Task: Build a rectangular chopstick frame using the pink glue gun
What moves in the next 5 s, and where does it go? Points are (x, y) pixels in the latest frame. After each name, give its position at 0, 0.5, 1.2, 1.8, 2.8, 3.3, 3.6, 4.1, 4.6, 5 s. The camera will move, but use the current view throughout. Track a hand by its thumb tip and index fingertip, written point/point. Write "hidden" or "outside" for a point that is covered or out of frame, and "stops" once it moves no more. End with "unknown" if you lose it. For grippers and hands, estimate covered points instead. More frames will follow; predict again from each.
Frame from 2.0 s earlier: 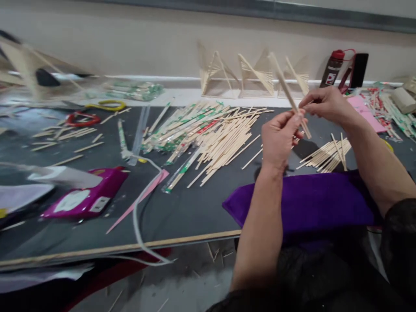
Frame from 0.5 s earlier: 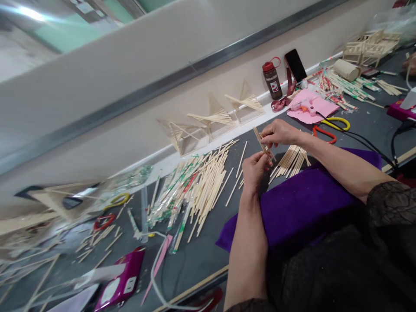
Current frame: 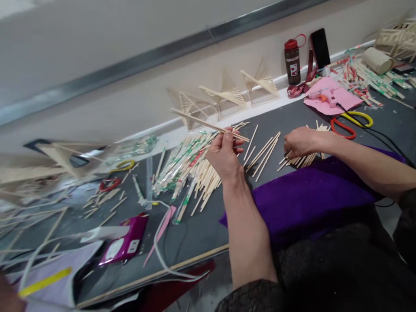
bundle of wooden chopsticks: (212, 126) (190, 128) (195, 124) (200, 126) (251, 128) (261, 129) (261, 129) (265, 131) (264, 128) (242, 123)
single wooden chopstick: hidden hidden hidden hidden (271, 128) (266, 129) (266, 129) (266, 130) (267, 126) (281, 128)
left hand: (231, 128)/(233, 129) (213, 129)/(216, 127) (218, 125)/(221, 125) (220, 125)/(223, 125) (261, 132)/(260, 135) (269, 137)/(270, 140) (269, 137)/(270, 139) (270, 139)/(271, 140) (268, 137)/(270, 140) (252, 129)/(255, 130)
right hand: (290, 155)/(290, 155) (267, 146)/(267, 149) (273, 140)/(273, 144) (265, 147)/(268, 150) (273, 141)/(271, 142) (271, 135)/(268, 139) (271, 136)/(270, 142) (269, 137)/(268, 145) (271, 131)/(270, 137) (289, 126)/(286, 131)

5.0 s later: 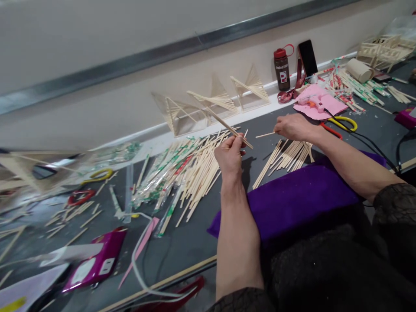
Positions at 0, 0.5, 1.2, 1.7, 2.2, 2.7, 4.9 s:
bundle of wooden chopsticks: (231, 129) (226, 125) (226, 126) (227, 127) (228, 126) (228, 126) (253, 104)
single wooden chopstick: (272, 133) (284, 147) hidden hidden hidden hidden hidden
left hand: (242, 135)/(245, 135) (239, 133)/(242, 133) (239, 133)/(242, 133) (239, 133)/(242, 133) (240, 134)/(243, 133) (242, 134)/(245, 135) (267, 129)/(271, 126)
right hand: (280, 131)/(276, 136) (296, 136)/(288, 140) (273, 154)/(271, 156) (283, 135)/(280, 138) (260, 170)/(258, 172) (265, 151)/(262, 150) unknown

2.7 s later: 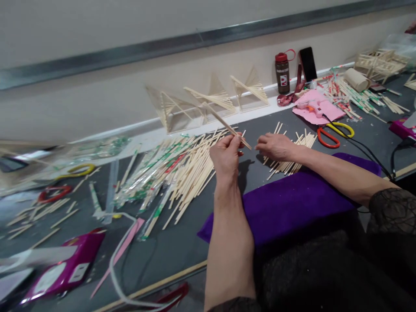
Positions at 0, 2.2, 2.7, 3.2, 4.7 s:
bundle of wooden chopsticks: (228, 127) (257, 106) (248, 106) (228, 123) (258, 138)
left hand: (242, 135)/(245, 136) (268, 132)/(272, 129) (261, 133)/(266, 129) (239, 132)/(246, 130) (262, 146)/(264, 146)

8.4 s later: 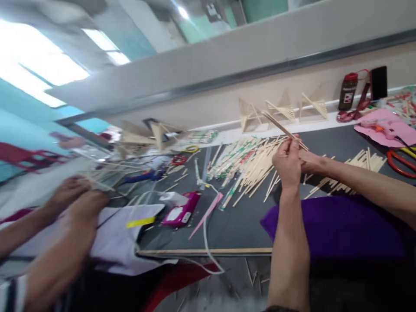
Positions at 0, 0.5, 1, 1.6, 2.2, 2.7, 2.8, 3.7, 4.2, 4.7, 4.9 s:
bundle of wooden chopsticks: (285, 131) (295, 131) (307, 136) (319, 142) (318, 145) (318, 145) (317, 145) (319, 148) (291, 132) (280, 132) (275, 132)
left hand: (294, 137)/(297, 134) (301, 139)/(306, 135) unknown

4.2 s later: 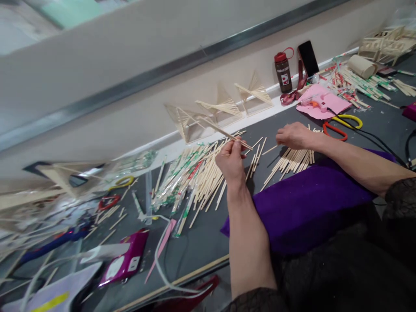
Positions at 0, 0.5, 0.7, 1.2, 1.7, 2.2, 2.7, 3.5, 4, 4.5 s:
bundle of wooden chopsticks: (226, 133) (210, 137) (204, 139) (223, 135) (261, 138) (266, 138) (269, 138) (270, 138) (270, 138) (275, 136)
single wooden chopstick: (252, 148) (252, 148) (247, 153) (258, 150) (271, 131) (269, 134) (270, 135) hidden hidden hidden
left hand: (239, 140)/(242, 138) (225, 141)/(229, 139) (222, 140)/(226, 139) (235, 138)/(239, 138) (269, 144)/(271, 145) (273, 146)/(275, 151) (274, 147)/(276, 150) (274, 148)/(276, 147) (275, 147)/(278, 147) (277, 147)/(283, 147)
right hand: (283, 140)/(281, 146) (282, 143)/(279, 147) (266, 144)/(264, 148) (278, 142)/(276, 146) (273, 142)/(274, 142) (273, 145)/(272, 144) (273, 145)/(274, 144) stops

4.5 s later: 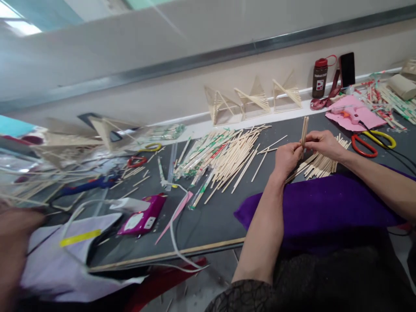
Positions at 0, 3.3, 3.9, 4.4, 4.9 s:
bundle of wooden chopsticks: (304, 137) (293, 139) (295, 141) (297, 140) (302, 143)
left hand: (302, 148)/(307, 149) (301, 151)/(299, 153) (304, 152)/(301, 154) (305, 153)/(302, 156) (305, 155)/(305, 156)

